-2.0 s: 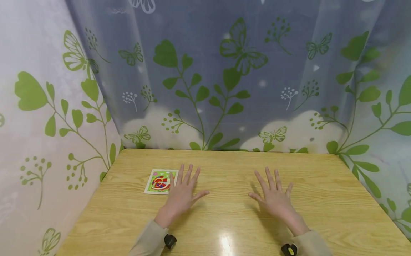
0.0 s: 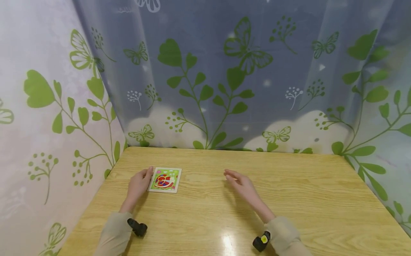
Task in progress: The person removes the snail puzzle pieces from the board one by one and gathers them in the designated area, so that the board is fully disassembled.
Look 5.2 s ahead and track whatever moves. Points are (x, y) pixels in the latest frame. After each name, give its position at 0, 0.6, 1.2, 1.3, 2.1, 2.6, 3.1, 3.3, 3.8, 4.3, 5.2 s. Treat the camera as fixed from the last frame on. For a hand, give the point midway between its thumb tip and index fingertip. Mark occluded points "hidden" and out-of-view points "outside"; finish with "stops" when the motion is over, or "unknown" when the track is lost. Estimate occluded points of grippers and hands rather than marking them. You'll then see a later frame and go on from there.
wooden snail puzzle board: (165, 181) (169, 181) (175, 182) (177, 183) (187, 185) (190, 185) (194, 186) (196, 187) (205, 187) (213, 187) (224, 189)
green corner puzzle piece: (175, 173) (179, 173) (186, 175) (188, 175) (197, 177) (201, 178) (204, 179) (206, 179) (215, 179) (222, 180) (233, 181)
green edge puzzle piece with red patch: (167, 173) (171, 173) (177, 174) (179, 175) (189, 177) (192, 178) (195, 179) (197, 179) (206, 179) (213, 180) (224, 181)
green corner puzzle piece with pink spot: (159, 172) (162, 173) (170, 174) (171, 174) (180, 176) (183, 177) (186, 178) (188, 178) (197, 178) (204, 179) (215, 180)
left hand: (155, 167) (158, 169) (165, 169) (166, 169) (175, 171) (178, 172) (181, 173) (183, 173) (192, 173) (198, 173) (209, 175)
right hand: (225, 171) (218, 173) (211, 176) (210, 176) (208, 177) (209, 178) (213, 179) (215, 179) (224, 179) (230, 179) (242, 180)

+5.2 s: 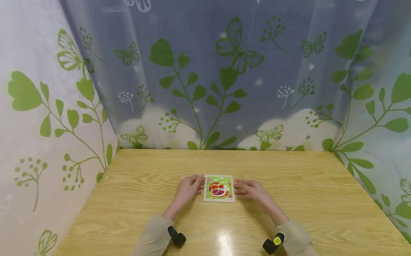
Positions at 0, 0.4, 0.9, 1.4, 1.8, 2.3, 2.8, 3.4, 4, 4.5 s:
wooden snail puzzle board: (219, 188) (224, 189) (227, 191) stops
green corner puzzle piece: (228, 181) (232, 182) (235, 183) stops
green edge puzzle piece with red patch: (219, 181) (224, 182) (226, 183) stops
green corner puzzle piece with pink spot: (210, 180) (215, 181) (217, 183) stops
left hand: (204, 175) (208, 176) (211, 177) (211, 178) (211, 179) (211, 178) (228, 189) (233, 199) stops
right hand: (236, 179) (241, 181) (244, 181) (244, 182) (245, 182) (245, 181) (245, 173) (239, 174) stops

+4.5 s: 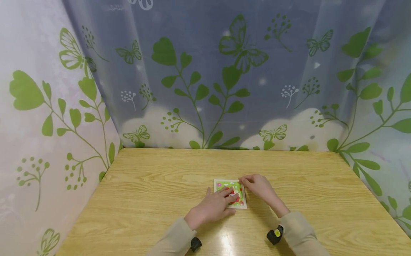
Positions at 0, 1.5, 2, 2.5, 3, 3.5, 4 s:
green corner puzzle piece: (238, 185) (237, 183) (245, 177) (257, 175) (268, 177) (267, 181) (265, 180)
right hand: (239, 176) (237, 179) (246, 172) (257, 169) (266, 171) (265, 177) (263, 176)

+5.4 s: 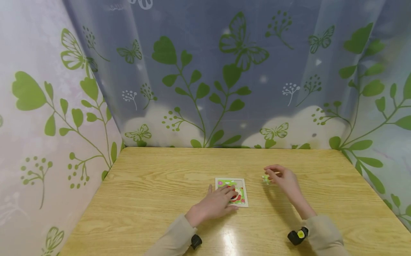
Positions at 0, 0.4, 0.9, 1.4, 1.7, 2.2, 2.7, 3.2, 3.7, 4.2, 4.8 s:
green edge puzzle piece with red patch: (229, 183) (229, 183) (229, 183) (229, 183) (229, 183) (229, 183) (229, 183) (229, 183) (228, 182) (233, 178) (249, 177)
left hand: (237, 197) (236, 196) (229, 196) (227, 195) unknown
right hand: (263, 167) (256, 168) (244, 169) (236, 174) (234, 176) (233, 176) (231, 180) (230, 180) (231, 178) (233, 173) (249, 172)

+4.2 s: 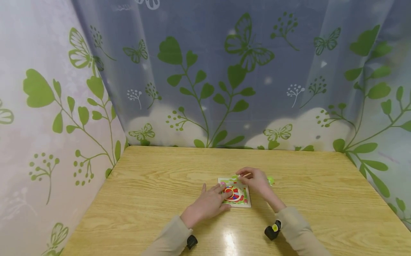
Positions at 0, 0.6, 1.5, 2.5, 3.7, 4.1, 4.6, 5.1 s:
green edge puzzle piece with red patch: (236, 178) (253, 178) (283, 179) (282, 181) stops
right hand: (236, 173) (252, 173) (280, 175) (281, 176) (269, 167) (260, 164) (245, 166) (233, 173)

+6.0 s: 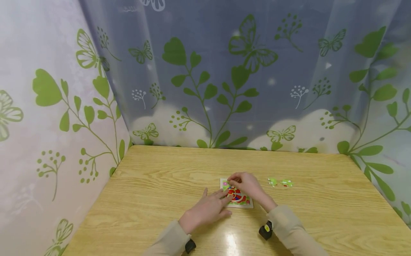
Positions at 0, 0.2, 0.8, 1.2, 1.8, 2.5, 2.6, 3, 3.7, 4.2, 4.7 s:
green corner puzzle piece with pink spot: (225, 183) (225, 183) (225, 184) (226, 183) (233, 178) (261, 176) (266, 176) (282, 177) (303, 183) stops
right hand: (228, 179) (228, 178) (226, 179) (227, 177) (233, 171) (258, 168) (264, 168) (279, 169) (296, 176) stops

